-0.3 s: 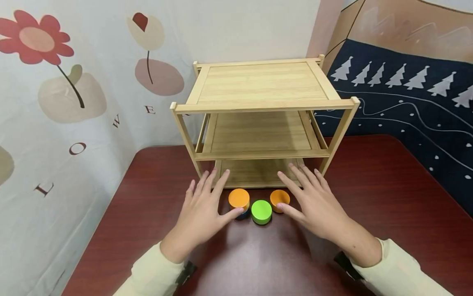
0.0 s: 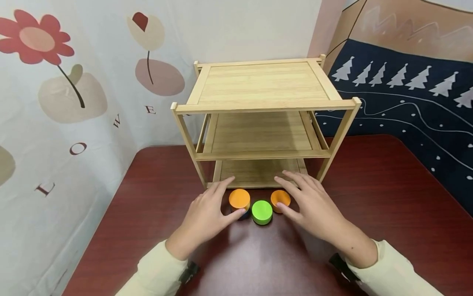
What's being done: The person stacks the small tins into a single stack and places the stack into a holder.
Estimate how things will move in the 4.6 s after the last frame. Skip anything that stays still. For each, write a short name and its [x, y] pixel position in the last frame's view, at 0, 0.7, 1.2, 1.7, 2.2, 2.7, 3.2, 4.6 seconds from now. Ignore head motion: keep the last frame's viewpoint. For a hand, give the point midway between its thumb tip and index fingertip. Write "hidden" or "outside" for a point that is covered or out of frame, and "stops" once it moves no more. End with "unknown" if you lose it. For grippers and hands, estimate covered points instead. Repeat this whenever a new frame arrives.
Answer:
left hand: [234, 194] [232, 202] [230, 204] [228, 207] [226, 211] stops
right hand: [270, 193] [261, 205] [259, 212] [257, 216] [252, 217] stops

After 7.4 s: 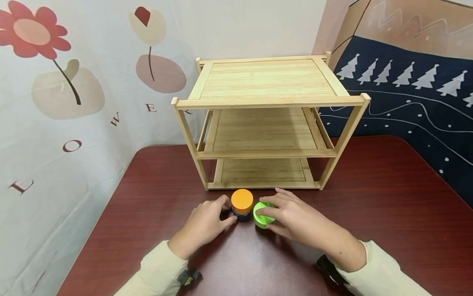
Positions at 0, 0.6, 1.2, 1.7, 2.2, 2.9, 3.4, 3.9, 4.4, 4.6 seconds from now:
green round tin: [264, 215] [264, 212] [262, 210] [257, 208] [254, 203] [249, 196] [245, 195] [240, 195] stops
right hand: [255, 222] [255, 221] [253, 221] [249, 219] [245, 214] [240, 205] [235, 202] [231, 202] stops

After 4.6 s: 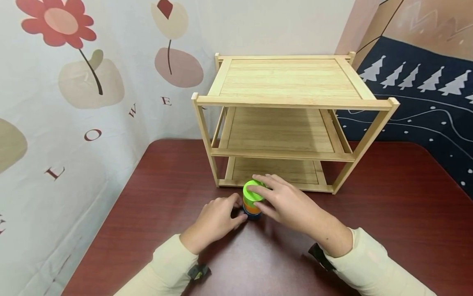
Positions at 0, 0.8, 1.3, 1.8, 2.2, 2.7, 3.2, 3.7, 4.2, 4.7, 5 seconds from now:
right hand: [245, 198] [253, 198] [265, 198] [274, 197] [283, 193] [286, 191] [284, 194] [283, 198] [283, 206] stops

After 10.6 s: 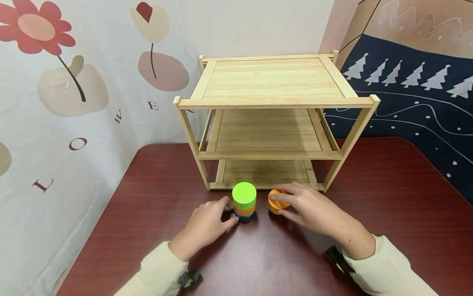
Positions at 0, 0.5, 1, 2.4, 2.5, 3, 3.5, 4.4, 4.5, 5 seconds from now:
orange round tin: [279, 201] [277, 202] [276, 200] [271, 202] [271, 201] [267, 198] [261, 197] [253, 191] stops
right hand: [268, 206] [267, 206] [266, 206] [262, 211] [262, 211] [258, 207] [251, 207] [242, 202] [242, 201] [239, 199]

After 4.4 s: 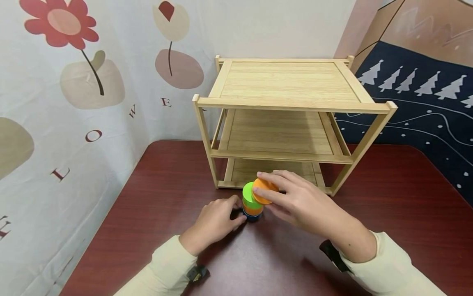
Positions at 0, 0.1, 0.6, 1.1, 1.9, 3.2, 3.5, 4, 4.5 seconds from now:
orange round tin: [265, 191] [264, 191] [262, 189] [258, 188] stops
right hand: [255, 200] [254, 200] [252, 198] [249, 196] [245, 193] [248, 189] [253, 186] [262, 183] [266, 183]

